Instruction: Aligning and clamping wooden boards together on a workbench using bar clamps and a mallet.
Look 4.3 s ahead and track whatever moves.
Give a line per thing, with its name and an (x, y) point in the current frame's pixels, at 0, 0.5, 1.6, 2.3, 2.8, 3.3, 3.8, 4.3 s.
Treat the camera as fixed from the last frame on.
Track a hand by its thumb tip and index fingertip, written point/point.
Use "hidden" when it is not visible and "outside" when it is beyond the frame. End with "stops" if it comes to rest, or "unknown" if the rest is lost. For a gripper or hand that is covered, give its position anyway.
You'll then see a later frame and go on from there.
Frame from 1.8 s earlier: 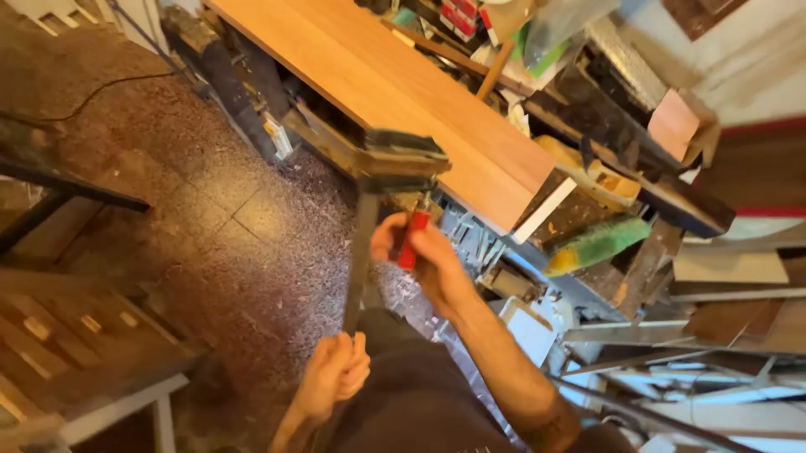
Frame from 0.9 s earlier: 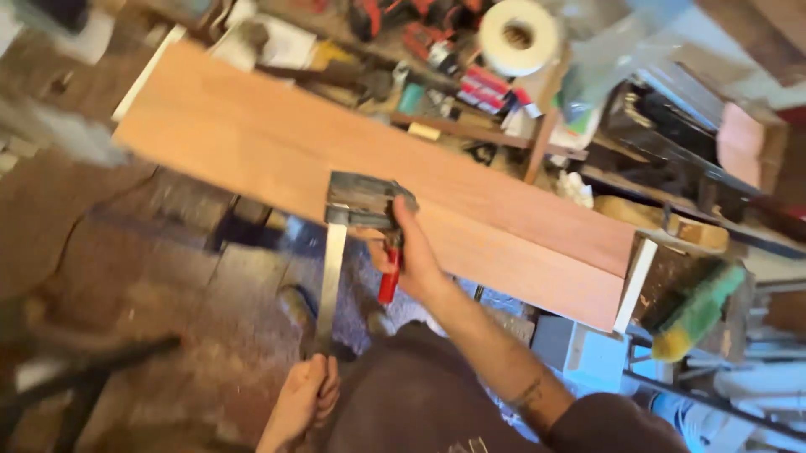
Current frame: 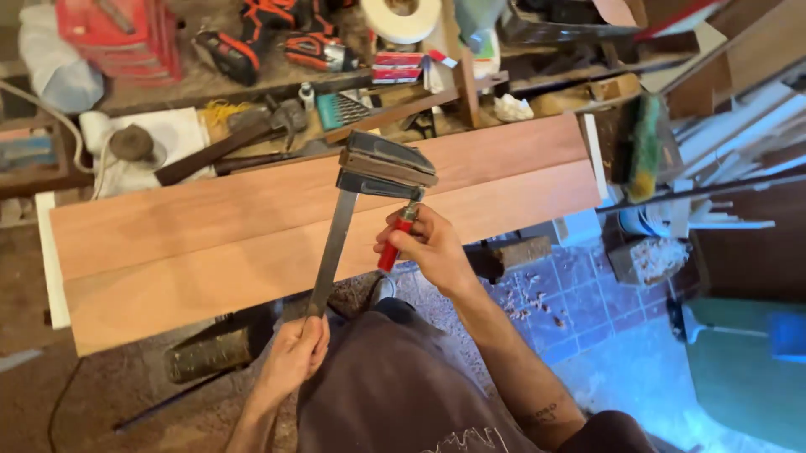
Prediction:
bar clamp with red handle: (353, 201) (357, 207) (359, 204) (303, 205) (342, 231) (342, 221) (326, 225) (334, 234)
left hand: (320, 314)/(316, 351) (330, 311)/(323, 354) (322, 211)/(333, 177) (309, 197)/(314, 196) (343, 198)/(346, 212) (340, 209)/(341, 225) (310, 171)/(320, 194) (329, 183)/(333, 202)
right hand: (392, 233)/(394, 223) (405, 165)/(401, 167) (370, 216)/(378, 188) (341, 222)/(350, 212) (368, 226)/(376, 234) (350, 253)/(368, 240) (339, 282)/(355, 275) (358, 301)/(352, 305)

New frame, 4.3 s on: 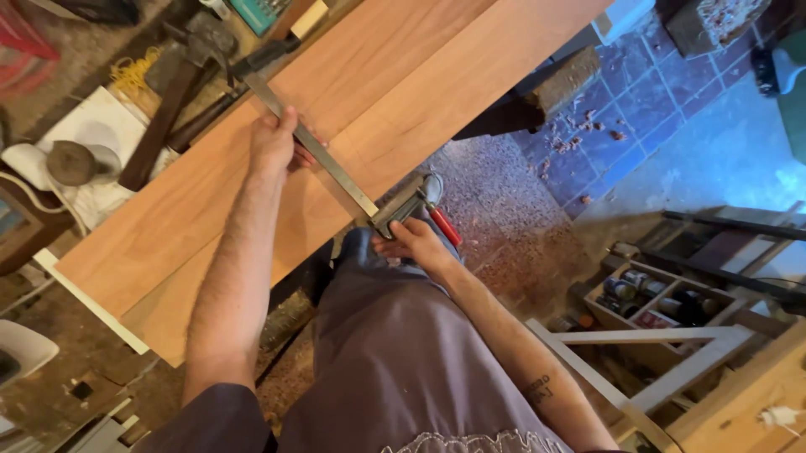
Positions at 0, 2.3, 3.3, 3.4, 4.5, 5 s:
bar clamp with red handle: (330, 164) (336, 168) (348, 178) (352, 180) stops
left hand: (292, 105)/(310, 126) (305, 37)/(297, 31) (322, 25)/(291, 24) (324, 30)/(291, 19) unknown
right hand: (391, 223)/(387, 229) (416, 163)/(409, 176) (431, 202)/(435, 203) (432, 202)/(437, 203) (439, 182)/(427, 207) (434, 189)/(432, 203)

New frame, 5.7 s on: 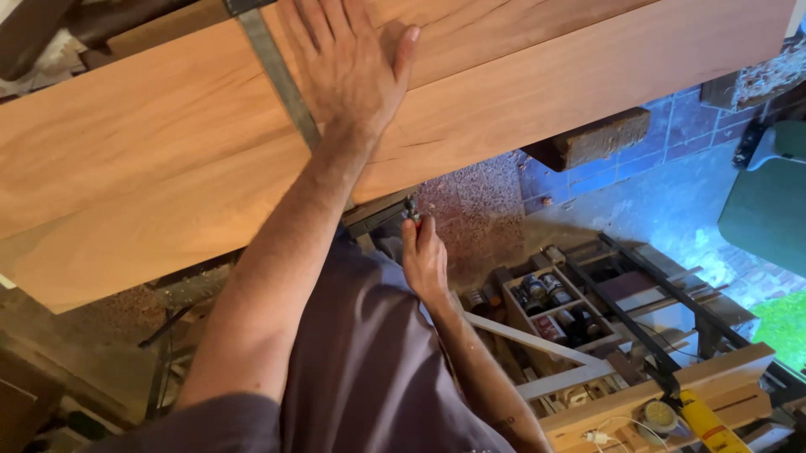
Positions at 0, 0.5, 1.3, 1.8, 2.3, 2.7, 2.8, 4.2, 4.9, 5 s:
bar clamp with red handle: (310, 136) (305, 133) (303, 139) (303, 139) (303, 139) (303, 139) (303, 139) (303, 139) (347, 191) (341, 186)
left hand: (416, 31)/outside (420, 12)/outside (502, 119)/outside (439, 92)/outside (52, 235)/outside outside outside outside (386, 148)/(363, 37) (393, 144)/(372, 19)
right hand: (409, 223)/(415, 233) (398, 227)/(414, 240) (445, 207)/(440, 208) (473, 172)/(453, 184) (452, 169)/(481, 160) (282, 192)/(275, 171) (245, 208)/(232, 188) (21, 194)/outside (413, 240)/(418, 232) (416, 237)/(418, 242)

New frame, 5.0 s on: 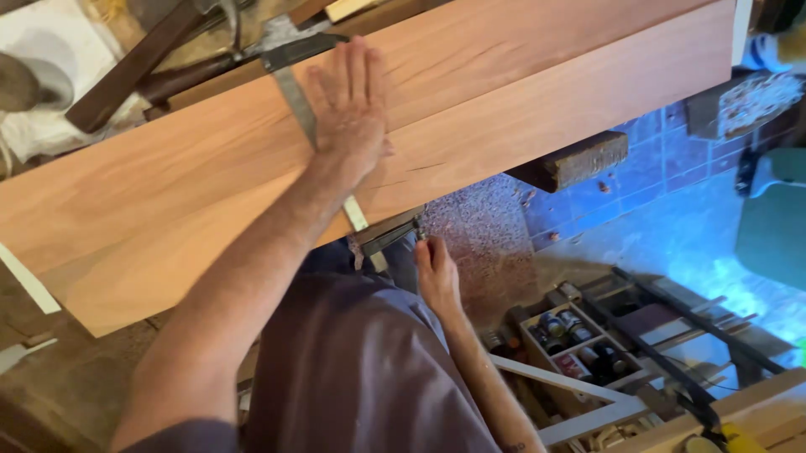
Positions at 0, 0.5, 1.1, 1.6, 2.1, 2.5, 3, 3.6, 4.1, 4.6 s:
bar clamp with red handle: (350, 205) (354, 199) (362, 189) (366, 174) (572, 29) stops
pair of long wooden boards: (378, 138) (378, 138) (378, 138) (378, 138) (378, 138) (378, 138) (378, 138) (378, 138) (504, 114) (553, 77)
white wood strip: (740, 31) (740, 31) (740, 31) (740, 31) (740, 31) (740, 31) (740, 31) outside outside outside
left hand: (394, 152)/(372, 46) (395, 143)/(386, 19) (401, 141)/(377, 18) (394, 143)/(374, 20) (404, 152)/(374, 28) (416, 142)/(383, 32) (435, 84)/(393, 84) outside outside outside
right hand: (420, 243)/(424, 250) (416, 229)/(430, 250) (411, 235)/(422, 238) (407, 248)/(421, 242) (512, 226)/(508, 217) (725, 120)/(707, 125) (718, 31)/(729, 30) (739, 33)/(746, 17) (749, 43)/(737, 45) (756, 23)/(731, 57)

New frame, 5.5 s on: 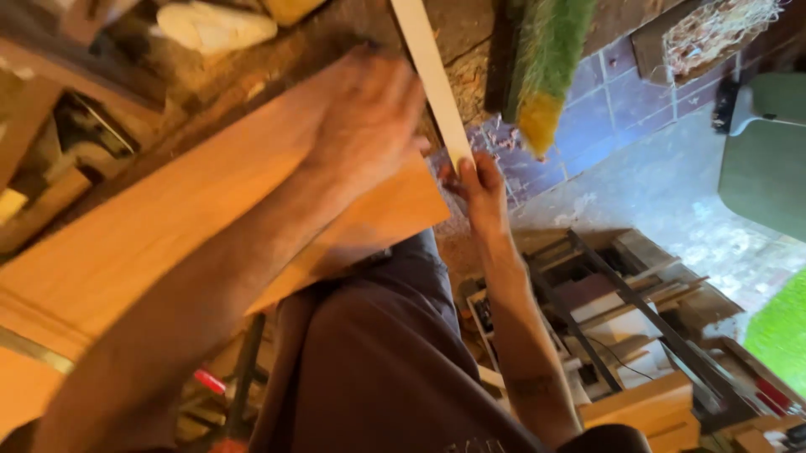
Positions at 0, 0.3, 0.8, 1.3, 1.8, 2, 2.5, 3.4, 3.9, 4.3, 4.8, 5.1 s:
pair of long wooden boards: (201, 233) (231, 238) (273, 239) (273, 239) (252, 265) (271, 270) (278, 265) (269, 258) (258, 221) (254, 205) (295, 158) (301, 157)
white wood strip: (432, 78) (454, 153) (450, 166) (471, 186) (487, 166) (492, 181) (491, 180) hidden hidden hidden hidden hidden
left hand: (422, 151)/(408, 82) (392, 104)/(348, 35) (471, 237)/(470, 218) (479, 164)/(471, 138) (401, 97)/(342, 63) (405, 111)/(360, 103) (418, 113)/(374, 124) (407, 108)/(363, 83) (360, 65)/(322, 40) (351, 58)/outside outside (372, 6)/outside
right hand: (463, 160)/(456, 165) (446, 223)/(447, 216) (424, 237)/(428, 225) (428, 241)/(429, 229) (458, 212)/(444, 213) (463, 231)/(449, 232) (463, 246)/(457, 232) (434, 253)/(427, 222) (416, 225)/(416, 182) (399, 202)/(420, 178) (402, 183)/(415, 168) (398, 184)/(403, 164)

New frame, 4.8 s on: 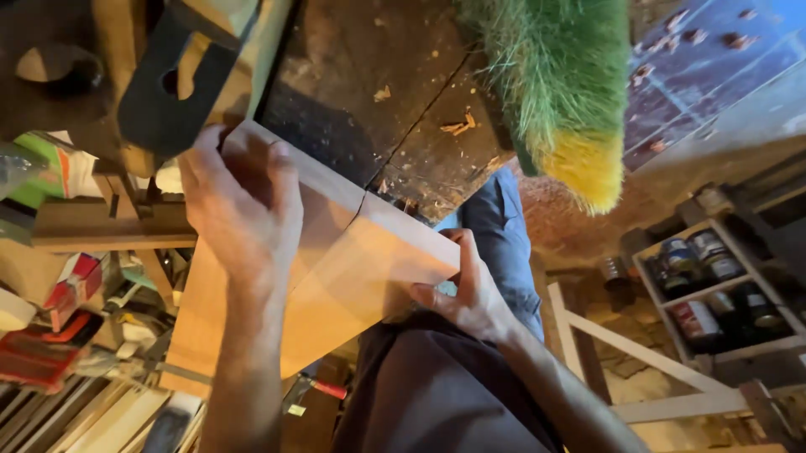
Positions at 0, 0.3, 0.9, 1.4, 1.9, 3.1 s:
pair of long wooden boards: (296, 287) (310, 271) (310, 263) (251, 363) (213, 395) (218, 420)
left hand: (269, 146)/(231, 134) (281, 145)/(260, 119) (363, 134)/(360, 124) (258, 264)/(257, 209) (327, 294)/(195, 253) (348, 384)/(279, 390)
right hand: (415, 289)/(440, 250) (412, 286)/(430, 240) (408, 252)/(431, 220) (360, 253)/(375, 235) (325, 266)/(353, 273) (373, 206)/(406, 168)

